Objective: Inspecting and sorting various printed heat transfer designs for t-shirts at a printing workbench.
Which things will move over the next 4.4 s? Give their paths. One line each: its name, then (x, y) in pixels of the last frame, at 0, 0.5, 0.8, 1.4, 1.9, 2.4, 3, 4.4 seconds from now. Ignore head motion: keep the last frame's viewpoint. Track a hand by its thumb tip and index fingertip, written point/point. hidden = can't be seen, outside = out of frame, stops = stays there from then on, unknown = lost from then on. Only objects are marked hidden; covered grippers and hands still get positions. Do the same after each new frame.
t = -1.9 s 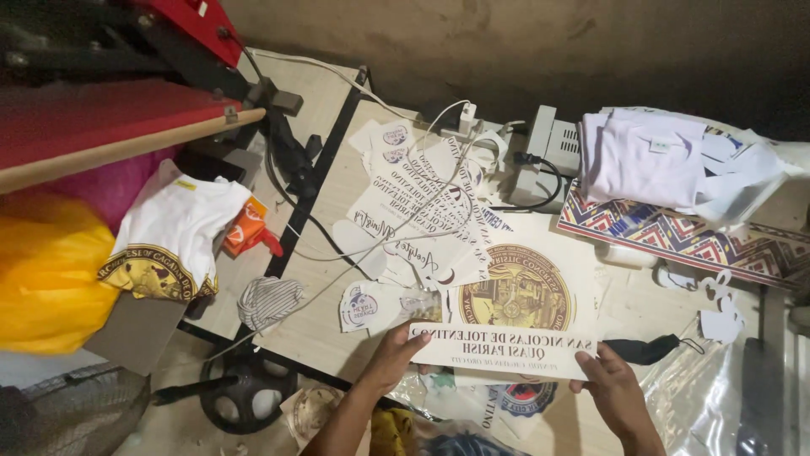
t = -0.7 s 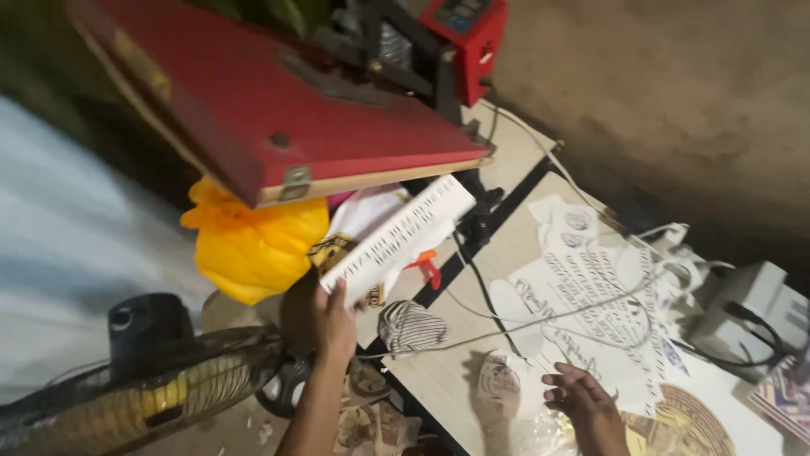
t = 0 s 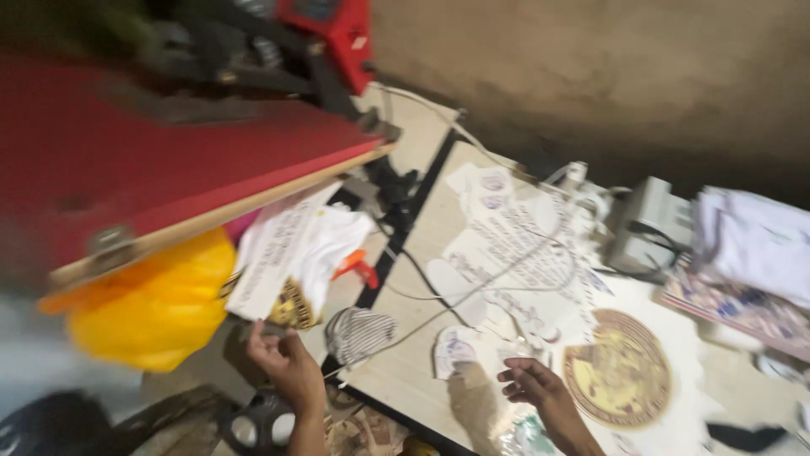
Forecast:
stack of Acolyte's Ministry transfer sheets: (513, 262) (513, 262) (513, 262) (517, 260) (516, 266) (525, 257) (566, 307) (645, 421)
left hand: (291, 334)/(260, 324) (504, 315)/(507, 300) (562, 346)/(555, 303) (550, 325)/(548, 300) (522, 289)/(512, 297) (524, 287)/(516, 300) (597, 395)/(604, 361) (604, 354)/(607, 351)
right hand: (520, 371)/(508, 367) (575, 360)/(562, 358) (592, 337)/(591, 333) (593, 314)/(585, 302) (591, 295)/(606, 301) (570, 281)/(576, 277) (599, 365)/(585, 367) (749, 448)/(729, 443)

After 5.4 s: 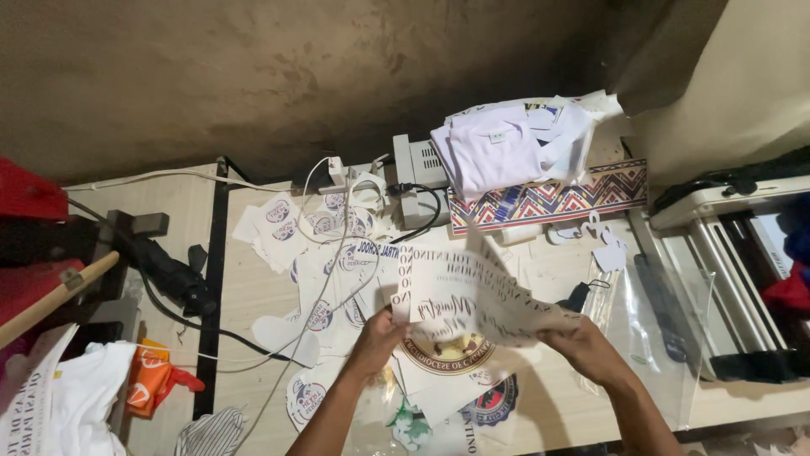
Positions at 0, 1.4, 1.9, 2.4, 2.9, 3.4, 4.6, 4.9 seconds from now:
stack of Acolyte's Ministry transfer sheets: (471, 304) (487, 314) (479, 312) (481, 294) (487, 292) (482, 297) (475, 314) (466, 329)
left hand: (412, 328)/(414, 311) (401, 312)/(402, 297) (412, 310)/(410, 300) (423, 321)/(423, 302) (427, 311)/(440, 293) (419, 312)/(416, 288) (404, 302)/(415, 289) (381, 316)/(413, 281)
right hand: (540, 338)/(535, 327) (556, 314)/(553, 308) (537, 318)/(539, 313) (531, 321)/(536, 314) (540, 320)/(535, 291) (540, 314)/(543, 300) (542, 311)/(537, 306) (546, 324)/(535, 311)

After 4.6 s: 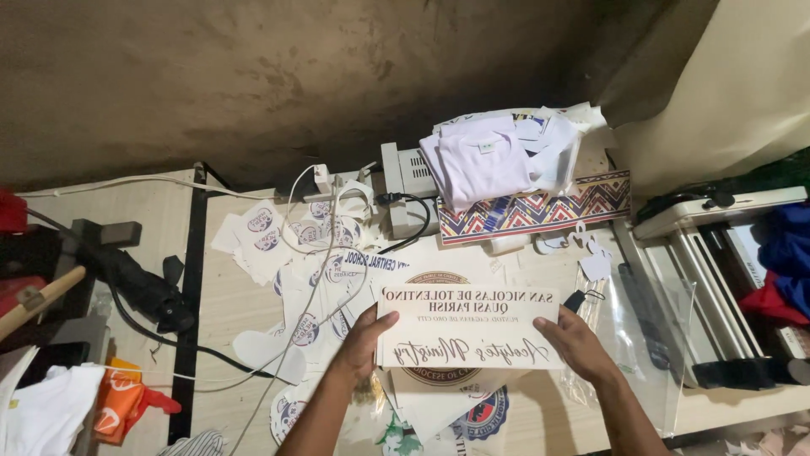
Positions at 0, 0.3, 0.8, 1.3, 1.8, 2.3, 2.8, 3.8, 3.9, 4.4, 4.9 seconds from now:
stack of Acolyte's Ministry transfer sheets: (470, 326) (463, 343) (463, 347) (414, 323) (434, 331) (430, 329) (416, 322) (433, 318) (428, 318) (446, 318) (441, 330)
left hand: (398, 316)/(408, 302) (378, 336)/(409, 296) (358, 301)/(411, 300) (392, 322)/(403, 305) (416, 334)/(423, 318) (427, 349)/(433, 330) (433, 358)/(435, 343) (397, 355)/(394, 324) (368, 352)/(378, 327) (390, 348)/(391, 326) (384, 346)/(381, 332)
right hand: (535, 320)/(530, 315) (541, 334)/(528, 320) (537, 347)/(527, 337) (499, 343)/(481, 327) (454, 330)/(453, 312) (473, 317)/(479, 313) (451, 314)/(456, 290) (506, 314)/(510, 304) (514, 313)/(516, 302) (508, 301)/(512, 298) (505, 320)/(510, 324)

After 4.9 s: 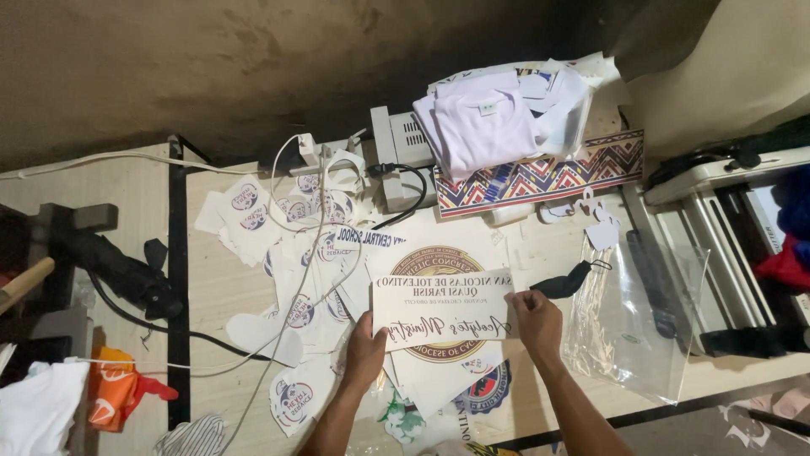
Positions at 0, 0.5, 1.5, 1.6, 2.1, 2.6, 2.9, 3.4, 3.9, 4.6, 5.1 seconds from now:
stack of Acolyte's Ministry transfer sheets: (443, 309) (435, 314) (436, 322) (433, 325) (436, 328) (437, 328) (436, 327) (433, 328) (432, 330) stops
left hand: (385, 328)/(381, 313) (423, 355)/(427, 335) (423, 326)/(420, 328) (418, 325)/(413, 326) (419, 328)/(411, 332) (420, 327)/(412, 331) (419, 328)/(410, 311) (425, 325)/(415, 336) (424, 326)/(414, 335) (428, 317)/(433, 330) (438, 334)/(432, 339)
right hand: (510, 297)/(515, 301) (499, 305)/(509, 282) (464, 353)/(466, 343) (492, 310)/(499, 294) (501, 296)/(510, 293) (503, 299)/(508, 297) (502, 306)/(497, 307) (491, 296)/(497, 277) (498, 297)/(502, 294) (457, 363)/(455, 339) (452, 378)/(464, 335)

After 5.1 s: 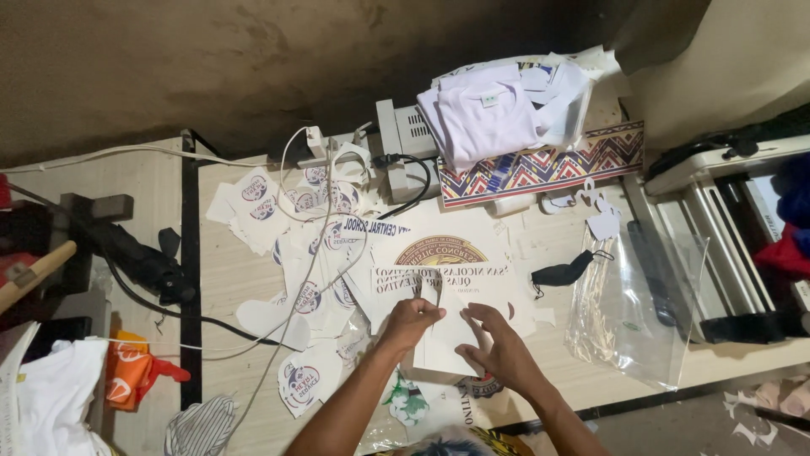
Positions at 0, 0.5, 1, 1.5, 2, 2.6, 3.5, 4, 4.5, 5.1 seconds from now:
left hand: (445, 311)/(439, 316) (450, 311)/(440, 320) (446, 308)/(439, 316) (438, 305)/(429, 310) (438, 307)/(441, 305) (449, 305)/(449, 309) (437, 303)/(436, 290) (462, 311)/(453, 306) (458, 309)/(451, 306) (459, 313)/(454, 291)
right hand: (459, 351)/(470, 310) (465, 343)/(470, 308) (483, 318)/(483, 301) (498, 301)/(490, 295) (501, 304)/(492, 300) (474, 327)/(472, 311) (498, 303)/(487, 301) (478, 317)/(475, 306) (476, 316)/(474, 307) (495, 304)/(483, 301)

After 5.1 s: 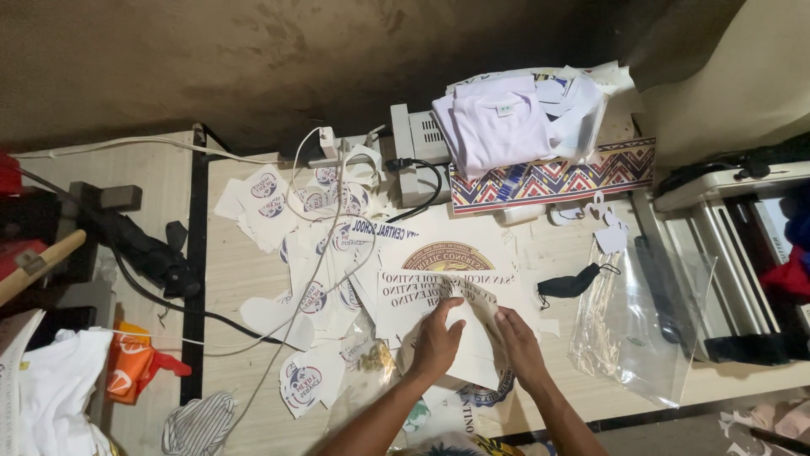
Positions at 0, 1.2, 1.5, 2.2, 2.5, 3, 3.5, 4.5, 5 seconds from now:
left hand: (464, 322)/(460, 300) (464, 307)/(459, 314) (455, 321)/(443, 322) (431, 317)/(431, 326) (430, 326)/(424, 325) (421, 325)/(426, 308) (430, 322)/(436, 321) (456, 328)/(452, 316) (396, 320)/(361, 287)
right hand: (500, 315)/(488, 312) (483, 325)/(487, 315) (482, 329)/(490, 317) (455, 362)/(460, 344) (444, 370)/(449, 355) (498, 299)/(516, 290) (477, 329)/(480, 317) (495, 327)/(487, 315) (525, 328)/(515, 318)

